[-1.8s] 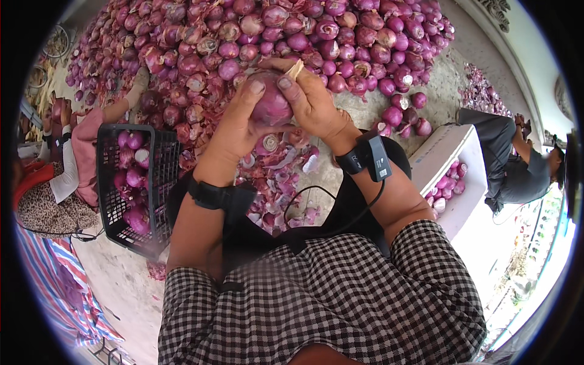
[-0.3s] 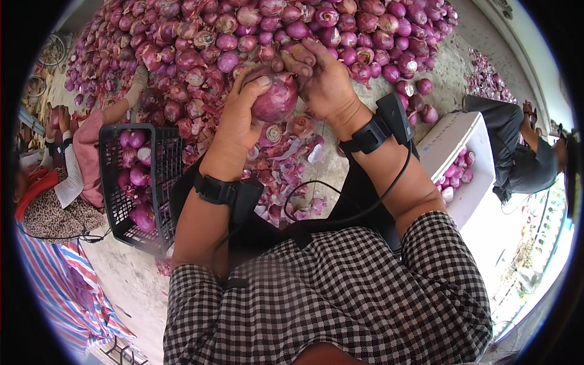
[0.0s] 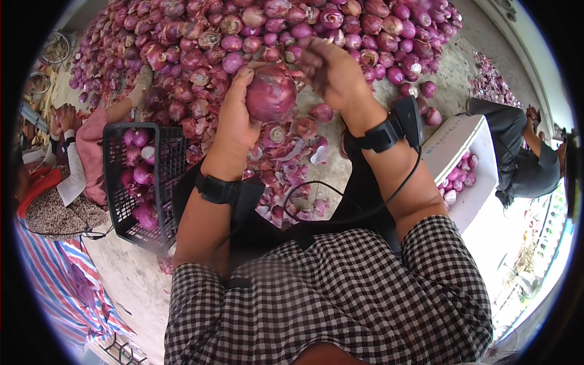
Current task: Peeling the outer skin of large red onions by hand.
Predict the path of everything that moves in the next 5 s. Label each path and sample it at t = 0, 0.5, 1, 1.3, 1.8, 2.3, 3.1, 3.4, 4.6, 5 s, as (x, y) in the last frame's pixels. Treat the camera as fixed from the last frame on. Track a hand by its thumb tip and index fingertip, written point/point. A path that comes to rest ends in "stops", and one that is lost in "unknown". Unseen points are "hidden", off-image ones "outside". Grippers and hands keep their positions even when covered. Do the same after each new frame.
large red onion: (271, 94) (259, 88) (261, 92) (268, 96) (236, 80) (261, 76) (264, 77) (261, 83) (255, 84) (259, 87)
left hand: (244, 72)/(260, 65) (227, 66)/(251, 58) (243, 66)/(260, 64) (235, 65)/(265, 62) (221, 73)/(222, 52) (248, 68)/(247, 49) (209, 63)/(213, 64) (196, 71)/(200, 68) (251, 76)/(247, 65) (257, 77)/(253, 66)
right hand: (313, 45)/(303, 47) (286, 86)/(285, 50) (285, 78)/(287, 73) (297, 57)/(296, 59) (279, 90)/(271, 60) (261, 85)/(269, 49) (262, 96)/(276, 49) (269, 109)/(273, 48) (280, 88)/(270, 52) (288, 81)/(276, 55)

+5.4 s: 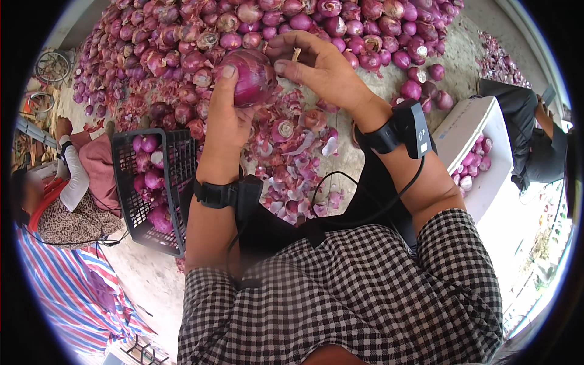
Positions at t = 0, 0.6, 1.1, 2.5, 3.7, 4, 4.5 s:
large red onion: (247, 78) (258, 84) (257, 83) (245, 84) (248, 74) stops
left hand: (227, 68)/(245, 61) (233, 67)/(256, 61) (224, 66)/(257, 61) (196, 72)/(229, 59) (221, 71)/(240, 54) (216, 71)/(232, 55) (207, 74)/(224, 62)
right hand: (280, 62)/(271, 45) (275, 69)/(272, 57) (276, 72)/(271, 55) (275, 69)/(268, 54) (277, 71)/(267, 38) (276, 66)/(281, 55) (287, 62)/(293, 55)

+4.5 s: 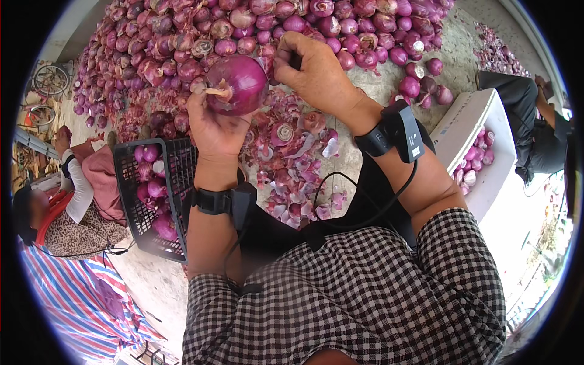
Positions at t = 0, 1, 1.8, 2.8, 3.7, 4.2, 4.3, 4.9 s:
large red onion: (236, 85) (230, 91) (225, 79) (240, 73) (238, 77) (219, 84) (221, 84) (247, 99)
left hand: (197, 86)/(214, 72) (182, 92)/(215, 69) (191, 86)/(208, 67) (237, 88)/(223, 61) (201, 97)/(209, 71) (178, 87)/(209, 73) (183, 85)/(211, 73) (210, 82)/(238, 76)
right hand: (276, 67)/(282, 60) (292, 72)/(293, 58) (251, 89)/(255, 59) (268, 71)/(263, 49) (281, 54)/(286, 55) (289, 43)/(292, 44) (292, 40)/(296, 41) (272, 54)/(274, 57)

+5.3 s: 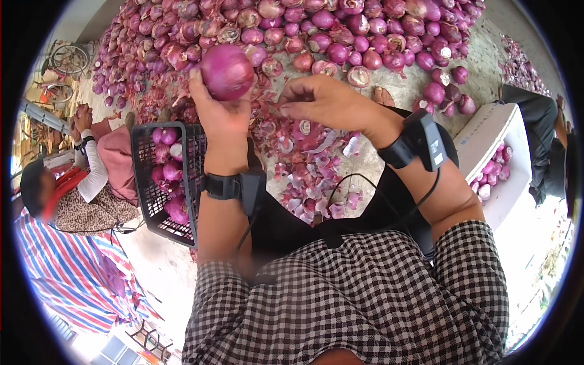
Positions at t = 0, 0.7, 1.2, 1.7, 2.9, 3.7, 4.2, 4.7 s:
large red onion: (227, 72) (261, 73) (264, 72) (261, 74) (256, 83) (262, 84) (282, 93) (270, 72)
left hand: (191, 70)/(217, 57) (257, 75)/(232, 56) (257, 73)/(236, 52) (241, 71)/(246, 55) (216, 72)/(258, 59) (224, 69)/(261, 64) (289, 98)/(260, 51) (282, 85)/(237, 52)
right hand: (287, 106)/(280, 100) (284, 85)/(287, 59) (298, 77)/(290, 49) (293, 69)/(288, 56) (282, 87)/(277, 51) (303, 82)/(297, 72) (294, 79)/(285, 59) (290, 83)/(287, 49)

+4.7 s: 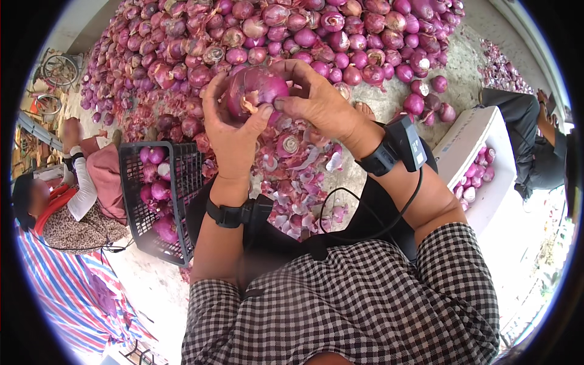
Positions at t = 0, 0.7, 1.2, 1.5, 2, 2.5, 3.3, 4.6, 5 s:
large red onion: (256, 95) (257, 97) (254, 102) (259, 110) (261, 116) (264, 116) (241, 101) (250, 105) (255, 109)
left hand: (268, 107)/(225, 75) (276, 118)/(238, 68) (268, 121)/(237, 74) (272, 125)/(252, 81) (270, 130)/(259, 89) (273, 126)/(257, 87) (219, 113)/(227, 87) (227, 102)/(234, 84) (245, 101)/(244, 81)
right hand: (275, 105)/(272, 71) (283, 101)/(276, 65) (286, 109)/(279, 72) (287, 119)/(283, 85) (287, 120)/(284, 98) (296, 101)/(287, 90) (292, 106)/(279, 79) (280, 109)/(273, 78) (282, 110)/(277, 80)

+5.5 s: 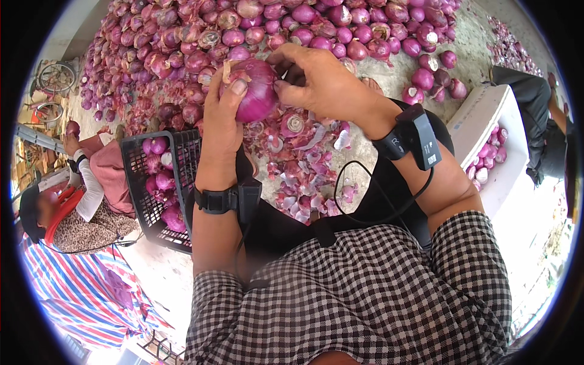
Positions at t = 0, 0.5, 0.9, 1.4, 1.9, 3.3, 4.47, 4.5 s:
large red onion: (249, 90) (257, 92) (252, 83) (262, 91) (265, 90) (268, 101) (257, 84) (256, 83)
left hand: (240, 81)/(236, 63) (257, 93)/(244, 58) (239, 91)/(241, 64) (240, 81)/(257, 68) (257, 80)/(262, 69) (241, 77)/(270, 73) (248, 69)/(256, 60) (246, 68)/(252, 59)
right hand: (278, 91)/(275, 62) (274, 92)/(263, 50) (276, 84)/(274, 47) (279, 79)/(271, 60) (281, 72)/(279, 59) (286, 85)/(273, 69) (270, 71)/(278, 59) (269, 72)/(277, 60)

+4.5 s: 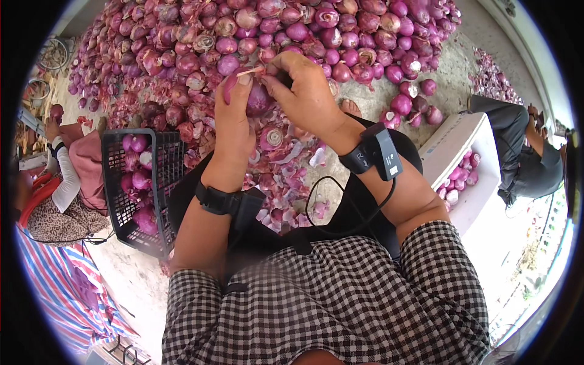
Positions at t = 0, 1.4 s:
left hand: (244, 76)/(248, 69) (243, 81)/(235, 66)

